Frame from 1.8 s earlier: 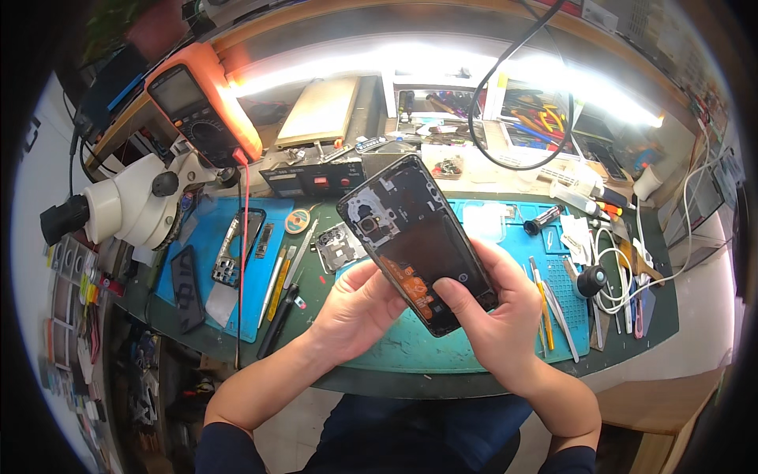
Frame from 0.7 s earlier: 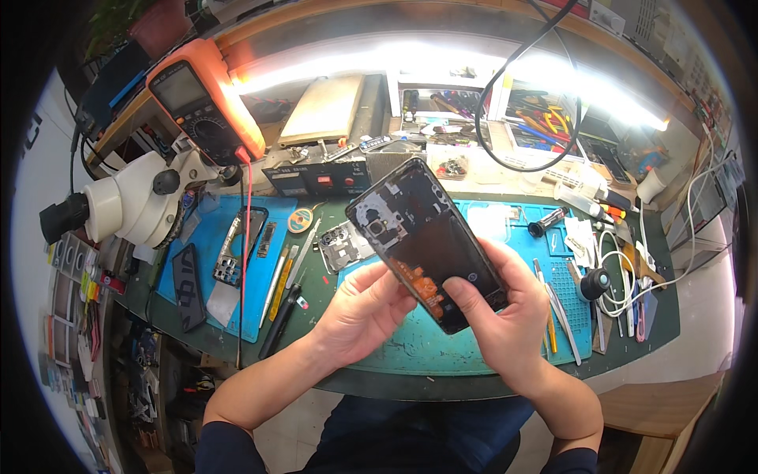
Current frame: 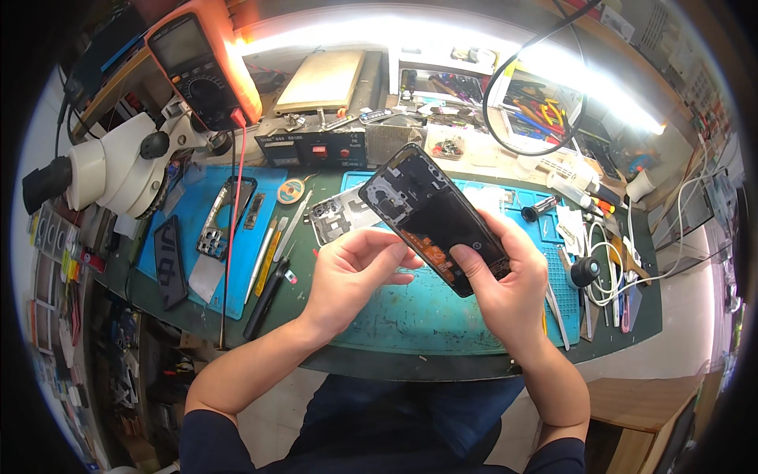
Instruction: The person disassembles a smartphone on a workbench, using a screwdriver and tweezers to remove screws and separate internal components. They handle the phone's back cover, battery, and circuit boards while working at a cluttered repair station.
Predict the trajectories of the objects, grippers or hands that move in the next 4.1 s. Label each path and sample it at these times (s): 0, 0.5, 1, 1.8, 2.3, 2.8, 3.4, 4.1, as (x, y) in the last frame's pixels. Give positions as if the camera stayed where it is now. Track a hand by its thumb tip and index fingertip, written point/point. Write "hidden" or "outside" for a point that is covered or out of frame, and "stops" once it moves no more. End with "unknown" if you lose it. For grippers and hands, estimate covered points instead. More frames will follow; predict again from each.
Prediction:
opened smartphone: (435, 219) (439, 222) (437, 221) (440, 295) (446, 296) (434, 284) stops
silver tweezers: (557, 314) (557, 314) (557, 314) hidden hidden (561, 339) (476, 354) (471, 348)
left hand: (397, 249)/(405, 242) (400, 253)/(407, 246) (401, 246)/(409, 242) (409, 262)/(408, 225) (415, 280)/(423, 239) (405, 274)/(412, 230) stops
right hand: (451, 251)/(469, 209) (457, 250)/(469, 208) (456, 250)/(466, 210) (469, 284)/(461, 265) (536, 296)/(542, 279) (565, 320)/(559, 303) (463, 345)/(450, 330) (453, 345)/(444, 324)

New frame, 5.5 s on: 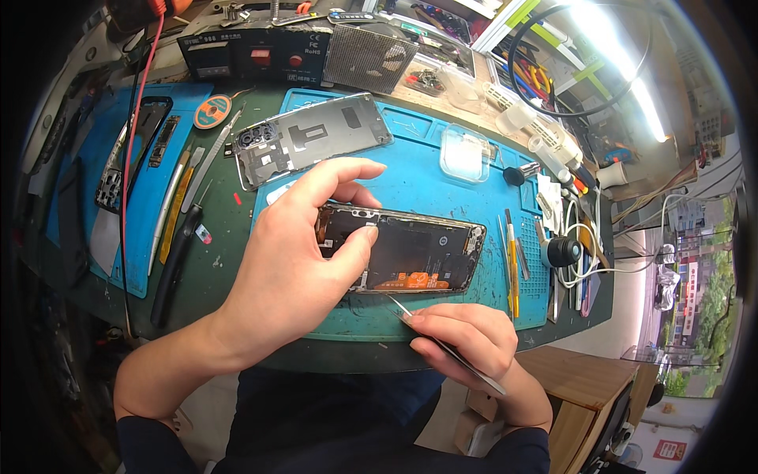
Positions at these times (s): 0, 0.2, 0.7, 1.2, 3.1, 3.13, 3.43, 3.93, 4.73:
silver tweezers: (447, 346) (448, 347) (448, 348) (447, 347) (399, 364) (404, 368) (532, 287) (525, 262) (525, 262)
black-handled screwdriver: (175, 263) (175, 263) (175, 263) (175, 263) (175, 263) (175, 263) (175, 263) (272, 340) (377, 364)
left hand: (364, 238)/(374, 172) (364, 238)/(374, 172) (365, 235)/(374, 170) (364, 232)/(374, 169) (328, 357)/(333, 309) (326, 357)/(334, 311) (191, 299)/(162, 245) (245, 359)/(256, 325) (344, 394)/(357, 364)
right hand: (407, 339)/(414, 322) (407, 340)/(415, 323) (408, 349)/(415, 320) (412, 342)/(416, 322) (384, 352)/(386, 340) (392, 353)/(394, 338) (539, 280)/(535, 254) (419, 362)/(408, 352) (364, 375)/(350, 358)

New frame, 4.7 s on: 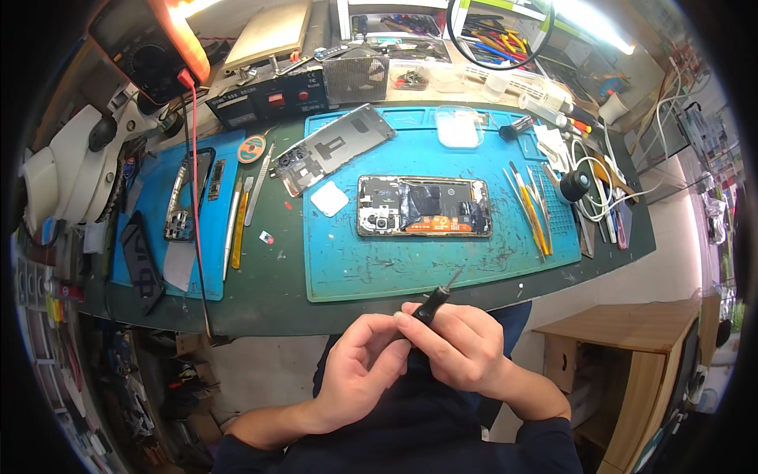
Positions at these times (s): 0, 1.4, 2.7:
black-handled screwdriver: (424, 314) (421, 296) (418, 293)
left hand: (402, 351)/(409, 322) (380, 330)/(383, 288) (373, 325)/(381, 286)
right hand: (418, 333)/(399, 310) (404, 323)/(401, 306) (403, 322)/(395, 302)

